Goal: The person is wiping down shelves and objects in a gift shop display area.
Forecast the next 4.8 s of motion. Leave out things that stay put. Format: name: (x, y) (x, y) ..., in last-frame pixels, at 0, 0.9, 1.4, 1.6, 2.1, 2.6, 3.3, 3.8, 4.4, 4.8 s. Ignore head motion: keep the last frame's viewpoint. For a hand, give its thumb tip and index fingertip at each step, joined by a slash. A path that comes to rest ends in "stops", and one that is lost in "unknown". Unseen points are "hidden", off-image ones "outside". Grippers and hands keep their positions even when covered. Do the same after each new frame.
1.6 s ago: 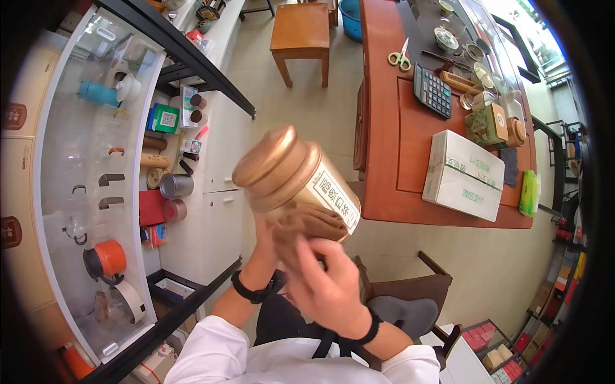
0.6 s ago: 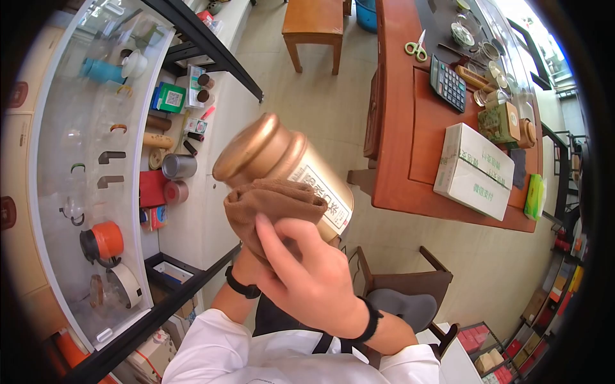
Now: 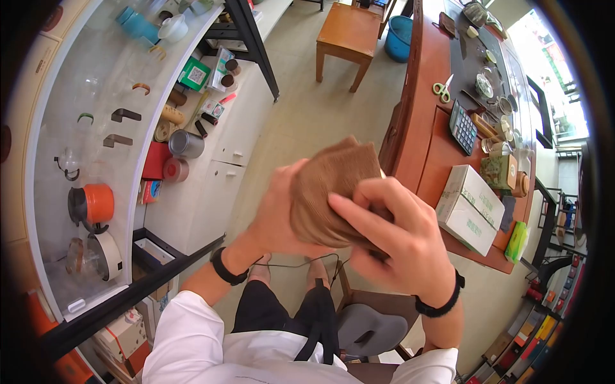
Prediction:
gold tea canister: (322, 216) (311, 181) (310, 186) (313, 178) (305, 170) (329, 229) (399, 195) (455, 162) (444, 165) hidden
brown cleaning cloth: (334, 187) (322, 197) (340, 182) (335, 191) (331, 183) (341, 167) (416, 233) (413, 271) (377, 253) (293, 202)
left hand: (330, 246)/(318, 165) (317, 236)/(306, 163) (317, 228)/(299, 151) (318, 220)/(299, 147) (311, 218)/(279, 141) (307, 283)/(296, 169) (394, 237)/(361, 153) (451, 193)/(435, 139) (376, 189)/(369, 163) (176, 206)/(169, 201)
right hand: (366, 243)/(343, 204) (353, 238)/(325, 219) (346, 237)/(333, 202) (332, 240)/(321, 207) (339, 224)/(321, 196) (374, 193)/(357, 181) (401, 249)/(413, 233) (417, 278)/(423, 267) (386, 261)/(389, 249) (297, 201)/(299, 193)

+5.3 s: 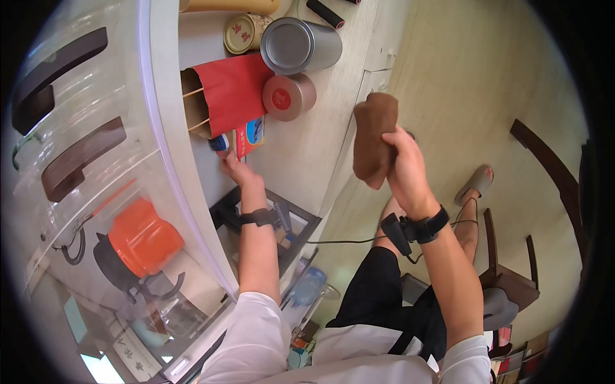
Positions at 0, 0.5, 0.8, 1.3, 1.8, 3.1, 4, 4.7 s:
brown cleaning cloth: (374, 138) (404, 161) (407, 157) (370, 148) (303, 155) (287, 187) (293, 196) (308, 150)
left hand: (231, 149)/(224, 155) (228, 133)/(210, 139) (230, 144)/(207, 153) (260, 180)/(250, 180) (316, 207)/(301, 201) (318, 203)/(309, 207) (324, 222)/(324, 223) (300, 248)/(285, 275)
right hand: (389, 133)/(375, 123) (410, 157)/(402, 152) (417, 155)/(406, 144) (373, 185)/(365, 162) (312, 179)/(296, 163) (308, 198)/(293, 186) (318, 205)/(299, 202) (322, 159)/(303, 151)

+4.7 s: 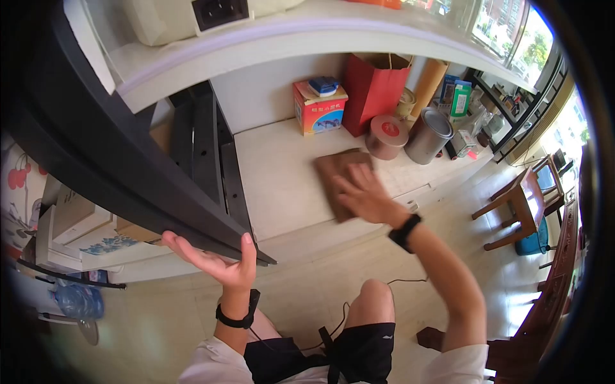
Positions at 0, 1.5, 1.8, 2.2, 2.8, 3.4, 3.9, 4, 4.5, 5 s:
brown cleaning cloth: (344, 180) (265, 185) (265, 189) (249, 141) (325, 190) (267, 134) (290, 201) (335, 182) (282, 184) (304, 166)
left hand: (242, 235)/(176, 237) (237, 222)/(187, 227) unknown
right hand: (342, 199)/(337, 177) (272, 212)/(259, 189) (270, 216)/(257, 192) (239, 168)/(242, 147) (325, 216)/(314, 194) (255, 147)/(263, 130) (299, 228)/(287, 205) (331, 215)/(328, 197) (283, 213)/(275, 191) (296, 184)/(292, 165)

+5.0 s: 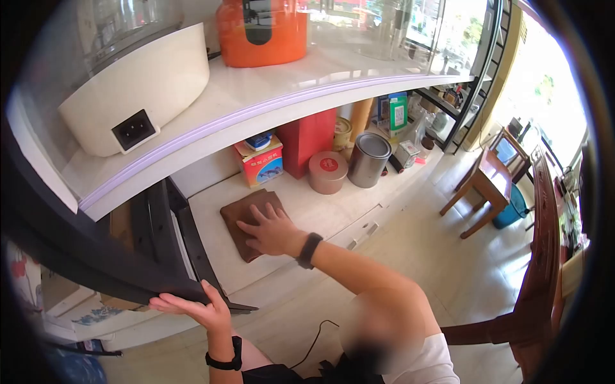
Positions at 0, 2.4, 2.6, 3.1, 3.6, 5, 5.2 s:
brown cleaning cloth: (252, 221) (311, 232) (311, 232) (311, 232) (311, 232) hidden hidden

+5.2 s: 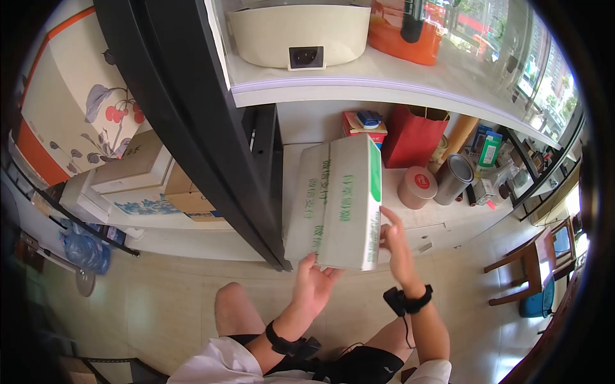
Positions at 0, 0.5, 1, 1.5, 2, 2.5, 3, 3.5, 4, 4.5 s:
brown cleaning cloth: hidden (381, 191) (385, 211) stops
white cardboard box with green print: (335, 203) (330, 216) (320, 200) (313, 187) (317, 180) (319, 176) (320, 166) stops
red and blue lighter box: (366, 130) (366, 130) (366, 130) (366, 130) (366, 130) (366, 130) (366, 130) (358, 135) (360, 142) (375, 145)
small blue and white gadget: (369, 119) (369, 119) (369, 119) (369, 119) (369, 119) (369, 119) (369, 119) (364, 118) (362, 126) (391, 122)
left hand: (315, 255)/(323, 243) (299, 272)/(318, 258) (312, 245)/(311, 235) (312, 261)/(288, 229) (321, 255)/(305, 218) (321, 249)/(307, 214) (319, 237)/(306, 204) (323, 234)/(318, 212) stops
right hand: (380, 231)/(381, 209) (364, 220)/(367, 203) (354, 253)/(367, 218) (337, 231)/(338, 205) (345, 222)/(343, 205) (344, 224)/(346, 203) (347, 208)/(343, 191) (349, 128)/(371, 106) (347, 128)/(370, 109) (378, 147)/(391, 107)

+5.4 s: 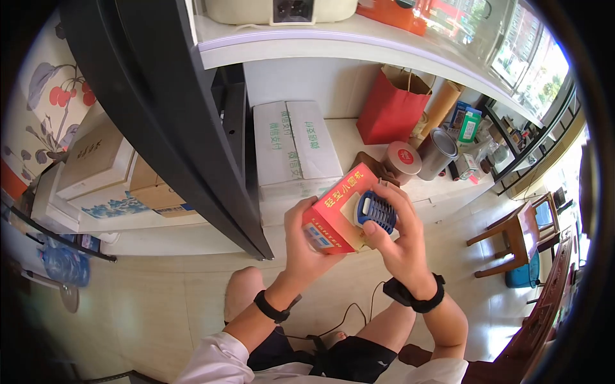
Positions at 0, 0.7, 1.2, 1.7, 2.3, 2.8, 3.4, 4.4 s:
brown cleaning cloth: (371, 166) (371, 166) (382, 188) (395, 206) (368, 223) (370, 259) (431, 229) (404, 236)
red and blue lighter box: (343, 213) (325, 210) (309, 199) (313, 213) (318, 233) (327, 236) (344, 230) (348, 231)
small blue and white gadget: (377, 211) (356, 151) (340, 144) stops
left hand: (351, 245)/(310, 200) (329, 245)/(282, 202) (320, 234)/(275, 193) (320, 249)/(275, 202) (333, 259)/(303, 214) (331, 265)/(309, 217) (342, 261)/(312, 214) (337, 249)/(328, 213)
right hand: (359, 231)/(376, 188) (347, 155)/(359, 139) (354, 198)/(368, 173) (381, 198)/(381, 194) (359, 244)/(351, 216) (374, 264)/(363, 239) (419, 242)/(423, 221) (385, 244)/(377, 233)

